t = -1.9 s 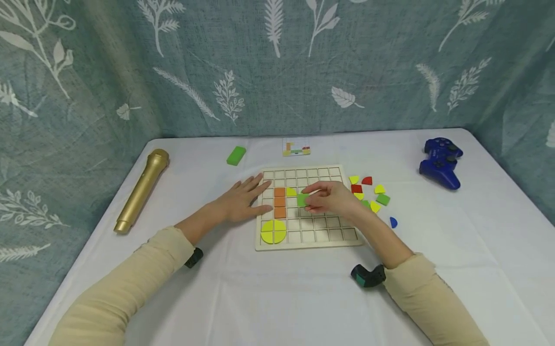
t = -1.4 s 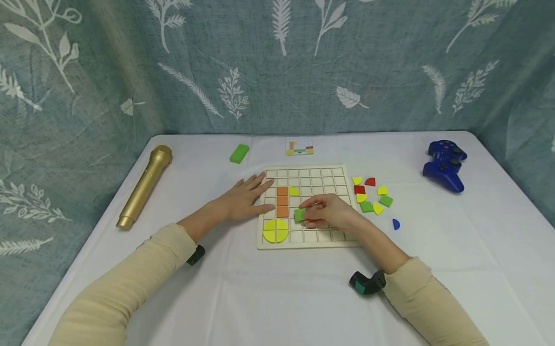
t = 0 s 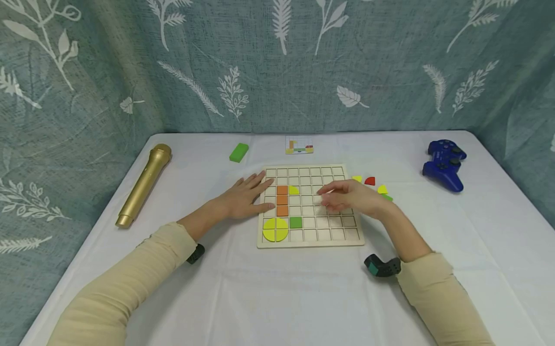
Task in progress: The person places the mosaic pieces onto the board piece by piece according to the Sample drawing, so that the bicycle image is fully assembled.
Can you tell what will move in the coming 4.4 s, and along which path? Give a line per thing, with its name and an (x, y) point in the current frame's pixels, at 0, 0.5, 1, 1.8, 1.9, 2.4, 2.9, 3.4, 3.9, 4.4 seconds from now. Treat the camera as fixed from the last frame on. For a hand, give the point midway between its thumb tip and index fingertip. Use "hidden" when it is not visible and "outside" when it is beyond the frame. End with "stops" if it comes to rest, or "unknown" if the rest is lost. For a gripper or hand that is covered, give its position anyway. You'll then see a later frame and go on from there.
green square tile: (367, 206) (367, 206) (367, 206) (367, 206) (369, 204) (368, 195) (354, 192) (323, 205) (320, 214) (315, 220)
right hand: (309, 196) (346, 186) (347, 202) (348, 203) (349, 203) (352, 192) (341, 189) (313, 201) (309, 209) (306, 214)

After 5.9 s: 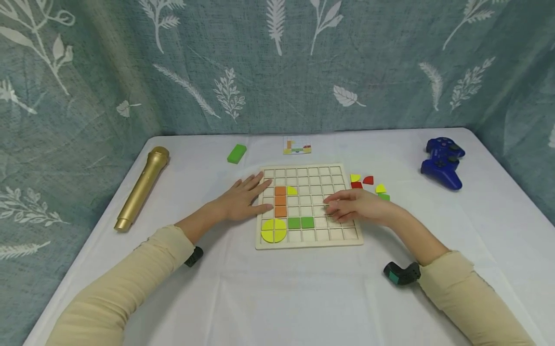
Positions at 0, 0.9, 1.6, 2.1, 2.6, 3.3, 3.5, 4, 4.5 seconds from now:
green square tile: (384, 197) (384, 197) (381, 200) (385, 197) (381, 190) (347, 210) (339, 215) (324, 221) (320, 222)
right hand: (316, 203) (370, 178) (364, 195) (364, 194) (364, 187) (335, 205) (327, 211) (313, 217) (310, 219)

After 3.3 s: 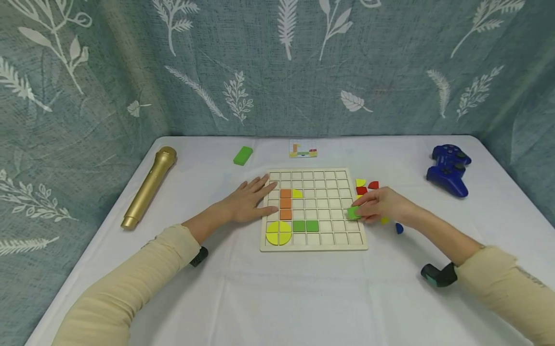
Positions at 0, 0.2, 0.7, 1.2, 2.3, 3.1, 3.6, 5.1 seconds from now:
green square tile: (353, 213) (345, 219) (330, 224) stops
blue semicircle tile: (399, 228) (399, 228) (399, 228) (399, 228) (399, 228) (400, 226) (402, 222) (334, 230)
right hand: (341, 208) (333, 214) (318, 220) (315, 221) (361, 199) (380, 222) (381, 220) (324, 227)

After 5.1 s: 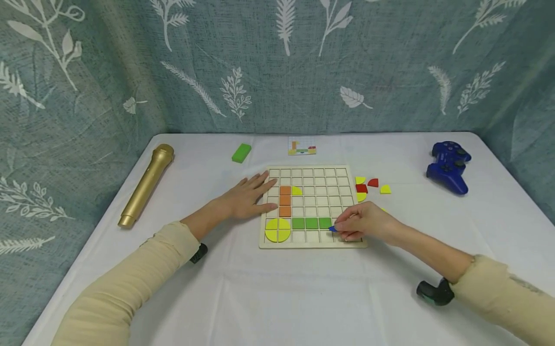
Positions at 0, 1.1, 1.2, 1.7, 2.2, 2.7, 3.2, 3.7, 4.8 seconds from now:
blue semicircle tile: (333, 229) (313, 237) (313, 237) (312, 236) stops
right hand: (324, 226) (305, 231) (305, 230) (302, 230) (303, 226) (311, 220) (341, 195) (360, 188) (370, 213)

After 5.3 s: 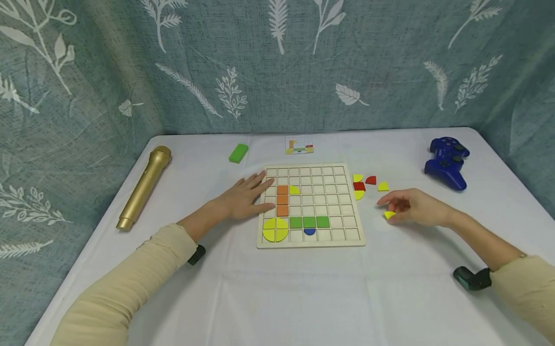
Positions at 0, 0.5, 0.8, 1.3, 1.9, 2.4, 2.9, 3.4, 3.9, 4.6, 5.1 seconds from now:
yellow quarter-circle tile: (388, 214) (386, 213) (376, 214) (357, 213) (355, 226) (363, 224) (354, 228) (351, 234) stops
right hand: (368, 212) (367, 208) (358, 210) (344, 211) (343, 223) (345, 222) (340, 225) (339, 227) (338, 221) (375, 177) (368, 179)

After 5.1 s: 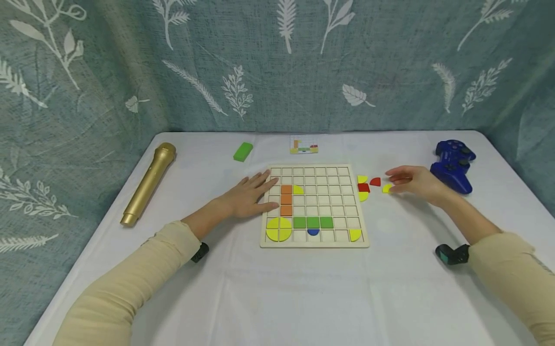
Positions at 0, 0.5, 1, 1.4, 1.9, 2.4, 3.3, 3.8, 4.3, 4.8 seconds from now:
yellow quarter-circle tile: (388, 189) (385, 188) (388, 190) (385, 190) (382, 191) (364, 205) (341, 220) stops
right hand: (373, 181) (366, 184) (366, 187) (368, 190) (366, 191) (349, 201) (327, 217) (326, 217) (323, 212) (339, 187)

